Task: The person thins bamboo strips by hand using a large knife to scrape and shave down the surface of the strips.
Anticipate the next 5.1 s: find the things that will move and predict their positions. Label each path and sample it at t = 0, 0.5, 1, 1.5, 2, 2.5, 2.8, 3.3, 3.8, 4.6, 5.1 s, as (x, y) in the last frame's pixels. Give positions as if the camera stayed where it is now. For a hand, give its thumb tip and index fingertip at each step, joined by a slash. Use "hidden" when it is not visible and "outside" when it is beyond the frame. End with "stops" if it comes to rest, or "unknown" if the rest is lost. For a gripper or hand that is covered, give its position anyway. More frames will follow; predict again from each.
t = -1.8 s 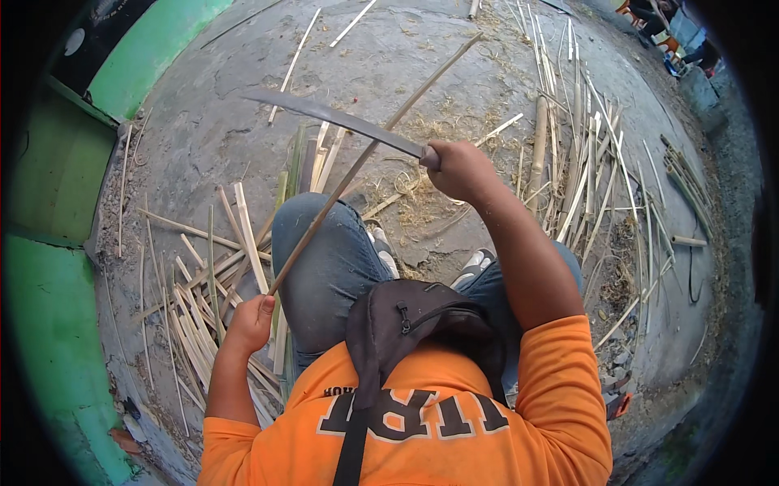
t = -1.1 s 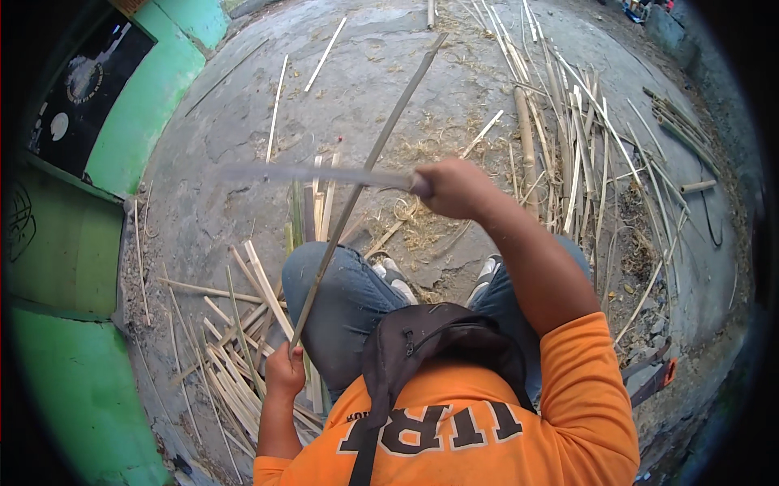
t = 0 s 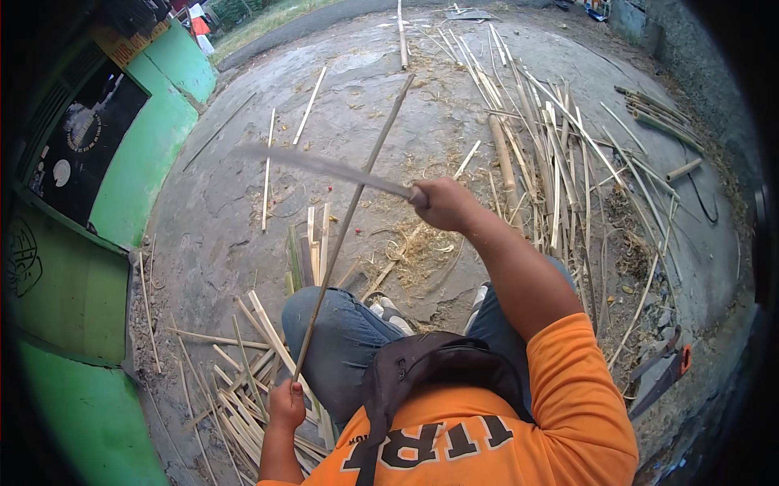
large machete knife: (347, 173) (403, 113) (376, 134) (326, 200) (477, 101) (450, 97) (382, 134) (342, 219) (334, 215) (318, 252) (321, 248)
long bamboo strip: (344, 225) (357, 226) (349, 220) (334, 217) (358, 230) (334, 240) (337, 245) (340, 247) stops
right hand: (418, 200)/(418, 198) (451, 162)/(454, 162) (443, 170)/(446, 172) (410, 197)/(415, 197) (463, 156)/(467, 161) (452, 158)/(459, 159) (421, 195)/(426, 190) (403, 232)/(401, 229) (401, 238)/(400, 236) (395, 257)/(392, 253) (392, 248)/(395, 247)

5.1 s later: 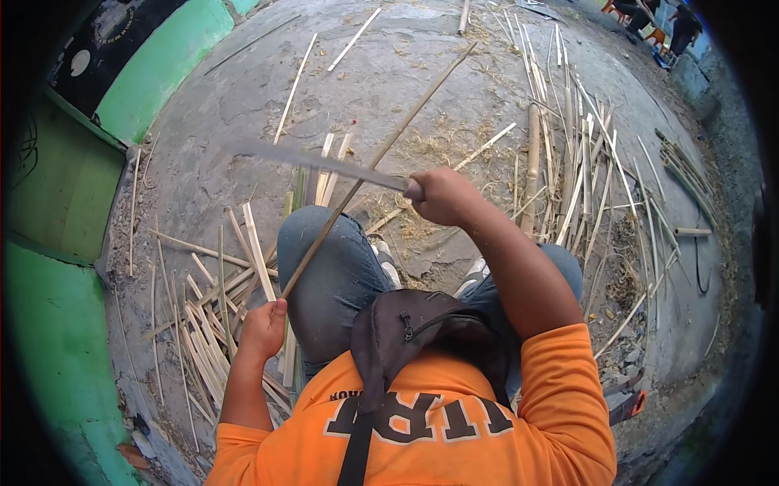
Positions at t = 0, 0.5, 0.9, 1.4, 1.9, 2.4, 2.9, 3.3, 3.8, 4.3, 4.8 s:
large machete knife: (343, 168) (355, 151) (348, 172) (354, 151) (350, 168) (356, 137) (379, 117) (355, 149) (333, 199) (319, 214) (370, 127)
right hand: (418, 188)/(420, 189) (426, 181)/(426, 181) (429, 181)/(430, 178) (428, 182)/(429, 179) (429, 177)/(433, 175) (426, 169)/(430, 171) (438, 158)/(439, 163) (433, 164)/(436, 165) (419, 184)/(423, 182) (407, 200)/(408, 198) (432, 167)/(435, 165)

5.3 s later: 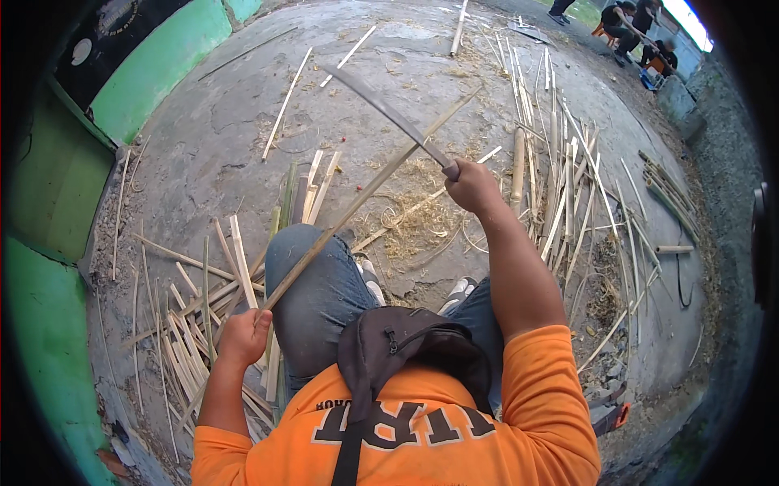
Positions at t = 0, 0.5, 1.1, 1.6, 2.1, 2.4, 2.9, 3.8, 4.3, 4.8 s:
large machete knife: (404, 125) (345, 188) (338, 213) (400, 125) (457, 104) (376, 142) (475, 101) (468, 105) (494, 100) (428, 112)
long bamboo strip: (363, 197) (363, 183) (360, 177) (366, 176) (369, 182) (364, 176) (375, 188) (377, 183) (380, 183) (350, 164)
left hand: (271, 310)/(261, 325) (270, 310)/(265, 322) (267, 310)/(263, 322) (265, 307)/(262, 323) (267, 306)/(265, 318) (266, 308)/(265, 323) (265, 303)/(263, 318) (264, 302)/(261, 320) (264, 301)/(262, 316) (261, 295)/(264, 322)
right hand: (448, 171)/(451, 172) (428, 180)/(431, 184) (418, 196)/(423, 196) (447, 172)/(447, 170) (481, 161)/(482, 159) (439, 179)/(442, 176) (495, 158)/(497, 156) (494, 162)/(495, 159) (504, 155)/(502, 154) (471, 169)/(471, 165)

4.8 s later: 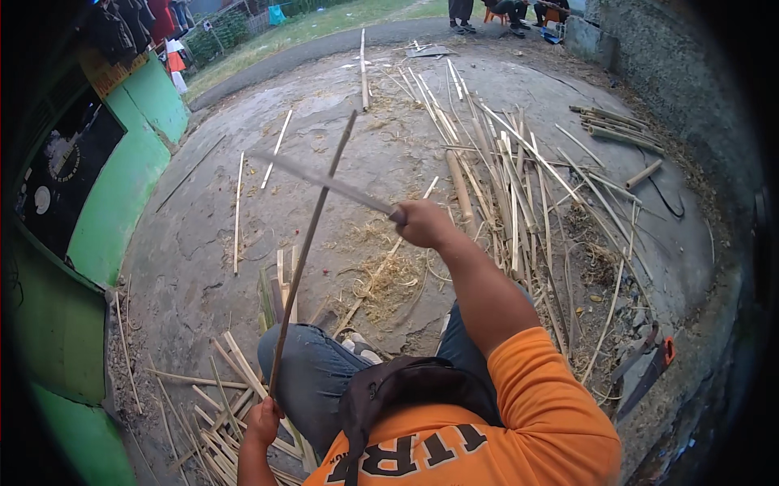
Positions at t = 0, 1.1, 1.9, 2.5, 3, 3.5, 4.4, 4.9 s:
large machete knife: (343, 190) (324, 231) (297, 316) (293, 308) (290, 306) (290, 306) (296, 284) (313, 251)
long bamboo strip: (302, 259) (317, 271) (304, 298) (305, 301) (306, 308) (312, 306) (303, 305) (303, 306)
left hand: (269, 394)/(281, 416) (275, 396)/(275, 413) (286, 397)/(284, 412) stops
right hand: (400, 222)/(399, 218) (379, 253)/(378, 253) (360, 294)/(358, 290) (355, 290)/(355, 286) (353, 284)/(356, 283) (356, 290)/(357, 288) (365, 279)/(362, 278) (362, 264)/(366, 264)

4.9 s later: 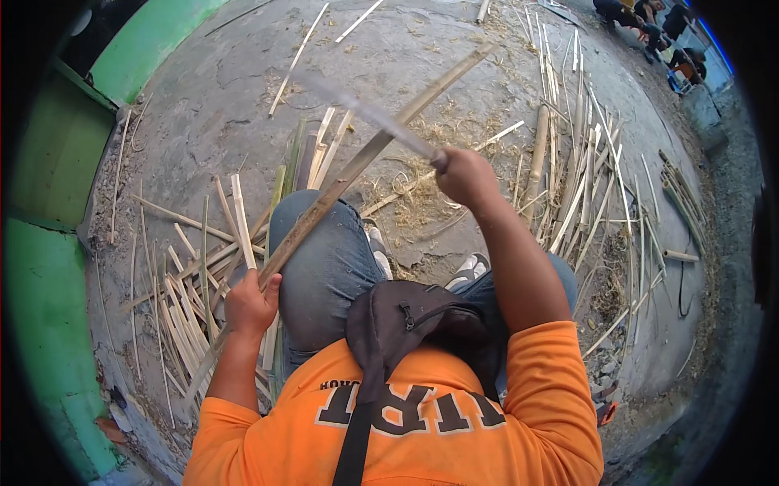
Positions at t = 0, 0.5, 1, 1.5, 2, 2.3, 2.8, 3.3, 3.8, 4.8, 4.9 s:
large machete knife: (387, 124) (360, 150) (376, 155) (415, 128) (477, 112) (381, 147) (518, 85) (532, 44) (596, 123) (593, 97) (628, 132)
long bamboo strip: (344, 179) (349, 168) (351, 186) (355, 181) (359, 188) (357, 184) (357, 170) (256, 110) (254, 125) (256, 124) (257, 130)
left hand: (280, 274)/(259, 283) (280, 277)/(260, 281) (273, 273)/(248, 280) (272, 269)/(249, 272) (271, 265)/(246, 269) (268, 268)/(244, 275) (267, 266)/(250, 275) (200, 240)/(192, 251) (184, 258)/(173, 267) (206, 267)/(207, 279) (208, 269)/(208, 280)
right hand: (436, 164)/(438, 167) (441, 171)/(441, 172) (450, 180)/(445, 177) (463, 173)/(456, 169) (496, 165)/(492, 156) (460, 170)/(455, 169) (505, 132)/(511, 135) (510, 116)/(518, 126) (572, 122)/(571, 134) (610, 164)/(610, 150) (643, 178)/(644, 166)

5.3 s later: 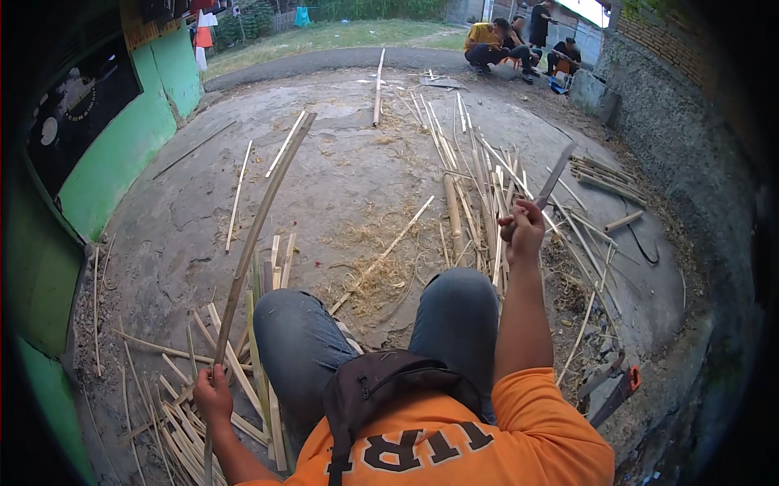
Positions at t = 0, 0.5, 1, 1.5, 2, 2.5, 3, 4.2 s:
large machete knife: (548, 188) (547, 215) (528, 194) (456, 122) (412, 116) (387, 132) (315, 195) (300, 288)
long bamboo strip: (247, 253) (238, 247) (230, 210) (166, 127) (323, 140) (352, 207) (380, 228) (331, 238)
left hand: (218, 363)/(217, 377) (215, 360)/(217, 372) (201, 341)/(210, 353) (185, 161)/(193, 164) (363, 168)/(363, 165) (334, 250)/(318, 241) (254, 324)/(243, 321) (270, 356)/(264, 362)
right hand: (523, 206)/(526, 201) (538, 223)/(537, 222) (506, 211)/(509, 204) (421, 165)/(424, 177) (392, 186)/(397, 173) (392, 207)/(397, 197) (372, 235)/(374, 228) (361, 297)/(358, 296)

